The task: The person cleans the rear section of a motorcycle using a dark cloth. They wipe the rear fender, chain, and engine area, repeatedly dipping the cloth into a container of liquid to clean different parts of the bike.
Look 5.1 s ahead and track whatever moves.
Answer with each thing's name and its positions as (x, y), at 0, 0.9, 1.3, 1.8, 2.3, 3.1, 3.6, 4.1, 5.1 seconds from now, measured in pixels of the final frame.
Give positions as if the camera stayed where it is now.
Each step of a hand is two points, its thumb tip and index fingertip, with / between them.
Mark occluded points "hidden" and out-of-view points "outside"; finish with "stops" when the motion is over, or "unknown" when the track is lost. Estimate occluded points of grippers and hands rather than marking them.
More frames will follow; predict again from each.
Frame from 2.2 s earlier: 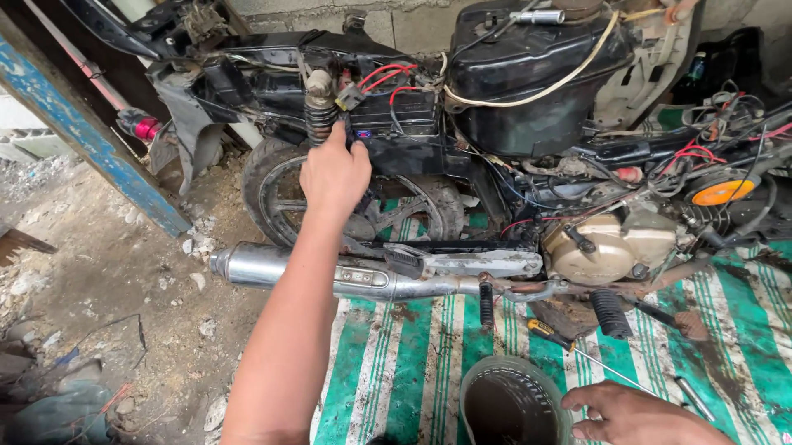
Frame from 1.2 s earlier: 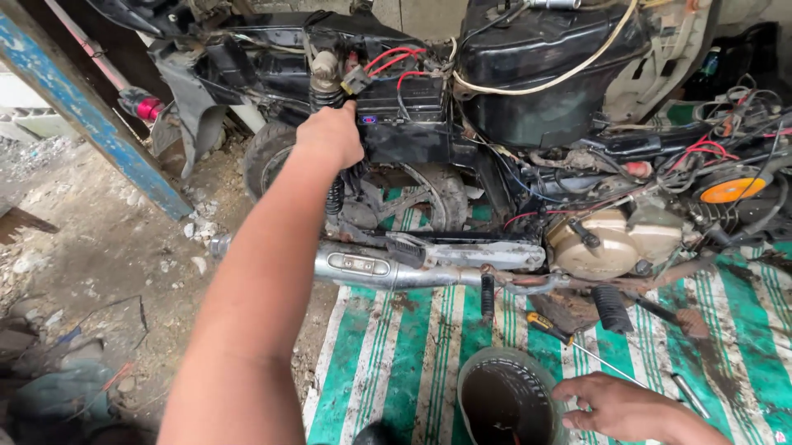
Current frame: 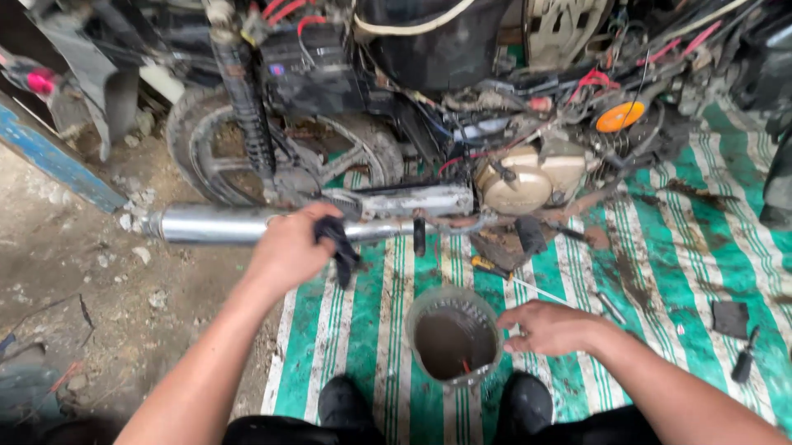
dark cloth: (338, 247) (434, 303) (469, 324) (459, 293) (465, 306) (459, 304) (448, 317) (455, 311) (429, 343)
left hand: (324, 240)/(343, 217) (470, 357)/(467, 364) (464, 328)/(477, 322) (451, 278)/(454, 256) (467, 311)/(462, 274) (425, 279)/(436, 276) (448, 284)/(458, 283) (421, 292)/(429, 290) (407, 331)/(423, 331)
right hand: (506, 346)/(500, 329) (524, 338)/(515, 327) (494, 331)/(486, 305) (469, 314)/(482, 302) (469, 304)/(485, 298) (519, 288)/(504, 267) (460, 311)/(460, 310) (500, 295)/(488, 290) (608, 271)/(594, 240)

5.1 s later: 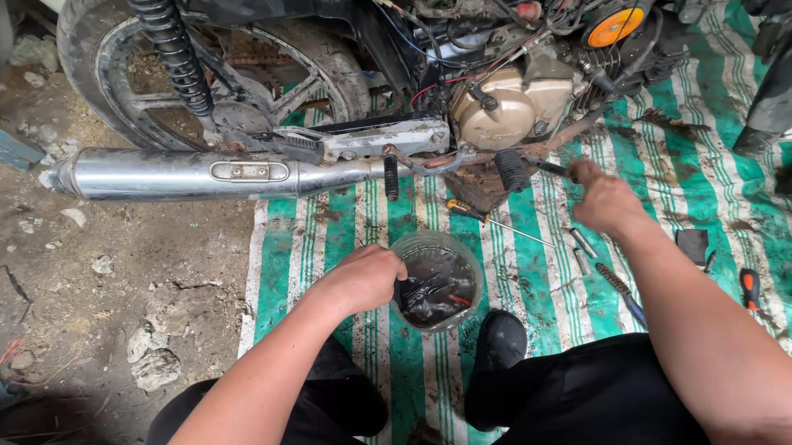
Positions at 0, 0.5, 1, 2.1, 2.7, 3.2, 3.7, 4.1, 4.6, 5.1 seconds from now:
dark cloth: (406, 290) (415, 280) (422, 263) hidden (448, 254) (440, 262) (438, 250) (436, 240) (449, 243) (417, 255)
left hand: (381, 280)/(398, 279) (409, 268)/(431, 266) (383, 246)/(411, 253) (427, 311)/(421, 304) (430, 252)/(444, 251) (419, 276)/(416, 274) (431, 284)/(428, 279) (427, 247)/(423, 209) (416, 249)/(408, 241) (401, 230)/(412, 237)
right hand: (587, 205)/(573, 174) (562, 197)/(559, 171) (463, 257)/(455, 253) (433, 293)/(438, 291) (465, 241)/(456, 246) (456, 247)/(453, 255) (441, 281)/(442, 281) (430, 237)/(446, 244) (464, 204)/(465, 210) (416, 232)/(412, 235)

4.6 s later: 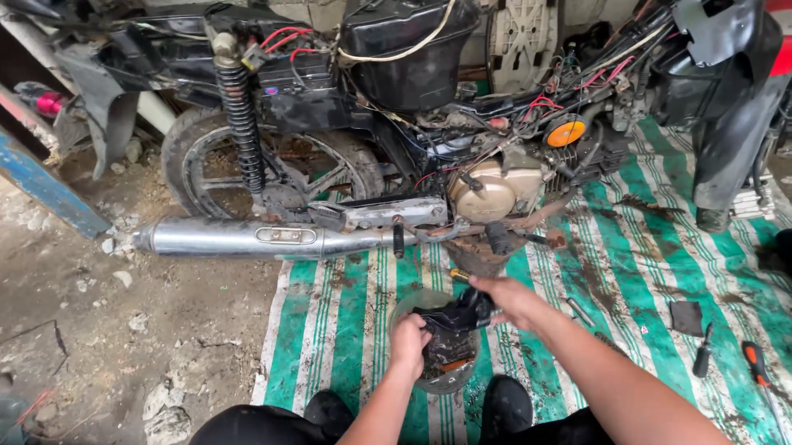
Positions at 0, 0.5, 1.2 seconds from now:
dark cloth: (455, 316) (425, 329) (432, 336)
left hand: (424, 323)/(417, 315) (410, 303)/(421, 311) (428, 300)/(433, 316)
right hand: (467, 278)/(469, 285) (424, 306)/(421, 309) (423, 362)/(424, 362)

